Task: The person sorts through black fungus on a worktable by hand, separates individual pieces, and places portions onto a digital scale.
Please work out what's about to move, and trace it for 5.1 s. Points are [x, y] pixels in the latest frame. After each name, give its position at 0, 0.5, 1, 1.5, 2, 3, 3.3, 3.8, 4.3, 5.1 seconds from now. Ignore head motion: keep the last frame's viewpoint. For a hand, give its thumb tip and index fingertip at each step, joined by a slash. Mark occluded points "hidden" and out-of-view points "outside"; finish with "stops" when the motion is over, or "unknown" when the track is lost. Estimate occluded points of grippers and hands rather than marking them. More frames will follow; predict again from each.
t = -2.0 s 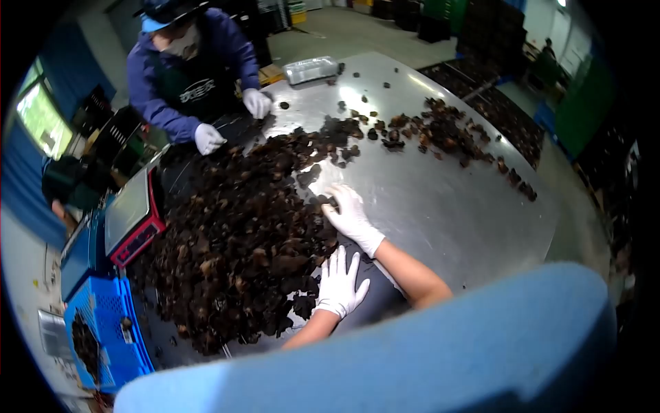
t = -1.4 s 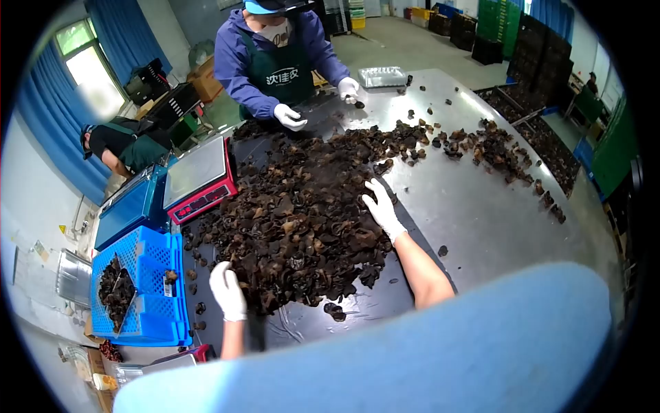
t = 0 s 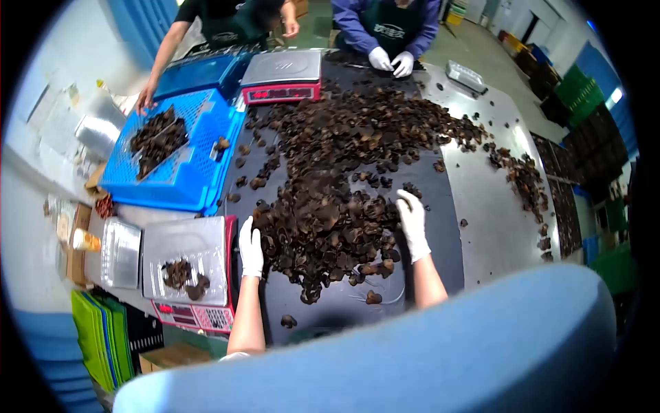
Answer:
pile of black fungus: [325, 222] [331, 221] [325, 193] [332, 167] [346, 160] [332, 229] stops
left hand: [259, 230]/[253, 217] [314, 254]/[309, 236] [252, 186]/[225, 188] [295, 141]/[290, 130] [319, 182]/[317, 175] [293, 338]/[292, 319] [302, 332]/[297, 310] [284, 272]/[286, 262] [283, 305]/[286, 299] [286, 334]/[290, 329]
right hand: [392, 204]/[394, 195] [361, 244]/[360, 226] [427, 189]/[433, 181] [377, 131]/[383, 125] [355, 185]/[359, 175] [345, 331]/[340, 325] [324, 331]/[321, 310] [359, 328]/[359, 319] [323, 339]/[325, 331] [352, 355]/[358, 346]

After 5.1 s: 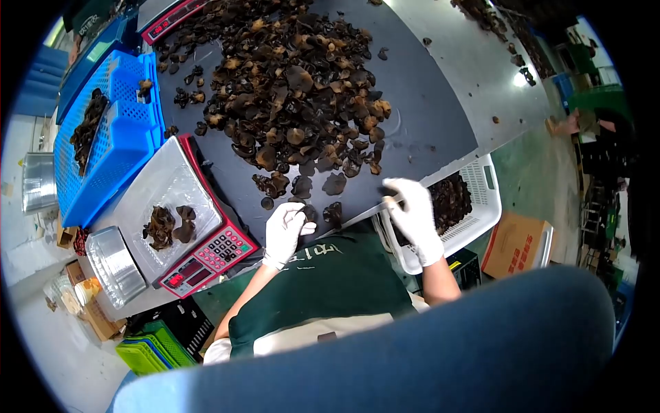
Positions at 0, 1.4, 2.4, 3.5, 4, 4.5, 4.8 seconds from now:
left hand: [302, 214]/[303, 207] [275, 211]/[278, 206] [275, 209]/[276, 207] [317, 218]/[318, 205] [302, 194]/[294, 187] [276, 198]/[282, 199] [278, 213]/[281, 219]
right hand: [387, 199]/[387, 183] [279, 151]/[272, 147] [331, 143]/[327, 131] [332, 215]/[327, 199] [369, 212]/[373, 193] [329, 203]/[324, 190] [334, 180]/[326, 165]

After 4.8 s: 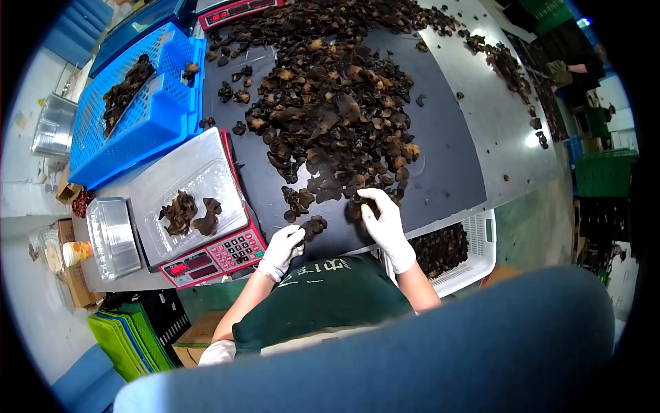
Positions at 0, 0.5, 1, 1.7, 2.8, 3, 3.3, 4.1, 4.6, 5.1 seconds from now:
handful of black fungus: hidden hidden hidden [330, 215] [327, 221] [330, 217] [328, 220] [370, 194] [315, 179] [190, 203]
left hand: [303, 228]/[303, 233] [317, 207]/[321, 195] [317, 223]/[313, 204] [320, 245]/[298, 204] [321, 243]/[308, 205] [326, 231]/[310, 197] [329, 225]/[326, 203] [314, 256]/[332, 247] [289, 244]/[287, 240] [152, 226]/[148, 224]
right hand: [365, 208]/[361, 194] [354, 213]/[349, 201] [324, 236]/[322, 215] [356, 247]/[368, 213] [342, 243]/[342, 222] [338, 242]/[344, 203] [326, 227]/[323, 201] [356, 201]/[358, 193] [297, 189]/[297, 178] [193, 216]/[177, 196]

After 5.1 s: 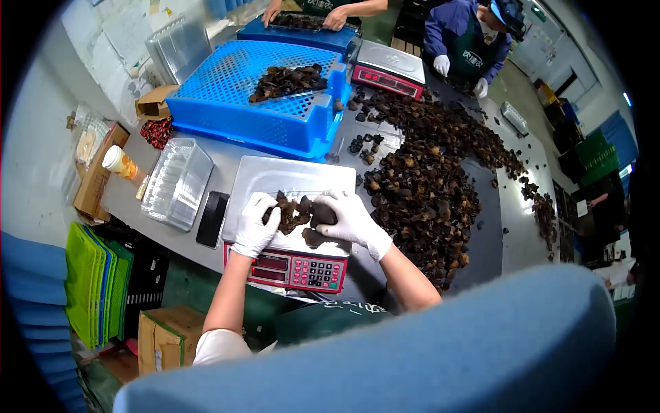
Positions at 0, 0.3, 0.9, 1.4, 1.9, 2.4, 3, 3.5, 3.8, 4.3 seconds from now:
left hand: [276, 208]/[273, 204] [277, 204]/[274, 201] [289, 228]/[286, 214] [341, 246]/[350, 223] [403, 270]/[411, 259] [401, 261]/[402, 255] [399, 272]/[399, 264] [284, 221]/[289, 205] [288, 233]/[285, 196] [240, 237]/[241, 227]
right hand: [322, 225]/[319, 201] [304, 220]/[299, 207] [410, 221]/[400, 220] [461, 323]/[468, 318] [414, 294]/[414, 290] [430, 269]/[437, 262] [436, 269]/[438, 267] [342, 224]/[341, 218] [302, 220]/[298, 194] [369, 212]/[368, 201]

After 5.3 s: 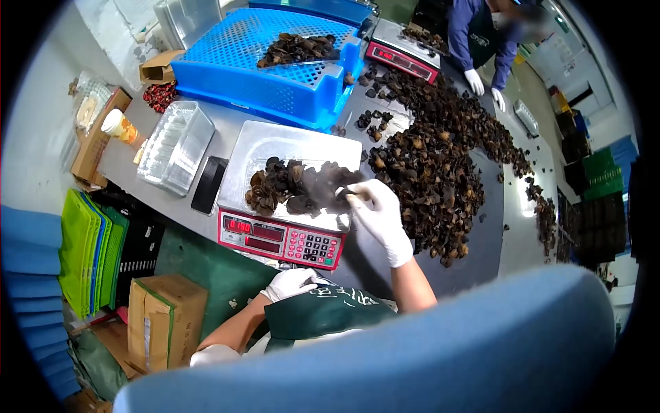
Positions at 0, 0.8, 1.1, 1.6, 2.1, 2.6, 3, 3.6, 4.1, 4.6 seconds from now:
clear plastic tray: [304, 188] [304, 188] [304, 188] [304, 185] [304, 186] [311, 136] [308, 83] [290, 44] stops
clear plastic tray: hidden hidden hidden [171, 146] [171, 146] [171, 146] [171, 146] [166, 142] [178, 145] [277, 165]
left hand: [316, 288]/[313, 282] [353, 269]/[361, 254] [276, 209]/[274, 196] [247, 200]/[243, 187] [250, 204]/[248, 190] [250, 153]/[251, 136] [259, 93]/[257, 84] [184, 131]/[177, 121] [172, 148]/[173, 151] [255, 185]/[254, 180]
right hand: [353, 198]/[355, 191] [469, 295]/[474, 288] [405, 207]/[405, 197] [359, 157]/[357, 150] [344, 189]/[368, 163] [363, 150]/[360, 138] [353, 86]/[352, 84] [357, 122]/[353, 115] [378, 231]/[371, 225] [370, 277]/[365, 268]

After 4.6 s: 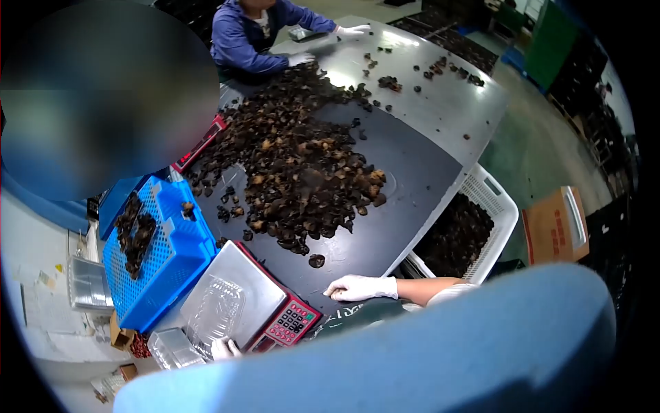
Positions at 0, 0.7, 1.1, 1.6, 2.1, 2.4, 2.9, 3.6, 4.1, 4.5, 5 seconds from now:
handful of black fungus: hidden hidden hidden [348, 255] [348, 255] [339, 247] [324, 248] [209, 328] [214, 319] [229, 304] [229, 308]
left hand: [220, 337]/[216, 336] [334, 239]/[319, 228] [347, 268]/[334, 253] [325, 242]/[319, 231] [353, 286]/[314, 270] [343, 258]/[302, 242] [328, 244]/[314, 238] [197, 325]/[193, 323] [212, 337]/[190, 329] [237, 323]/[209, 309] [303, 268]/[288, 249]
right hand: [334, 296]/[327, 293] [361, 239]/[356, 226] [363, 246]/[354, 225] [342, 230]/[335, 214] [381, 275]/[375, 235] [356, 263]/[351, 219] [329, 253]/[316, 234] [216, 328]/[197, 319] [255, 260]/[243, 241] [321, 264]/[318, 260] [315, 276]/[301, 259]

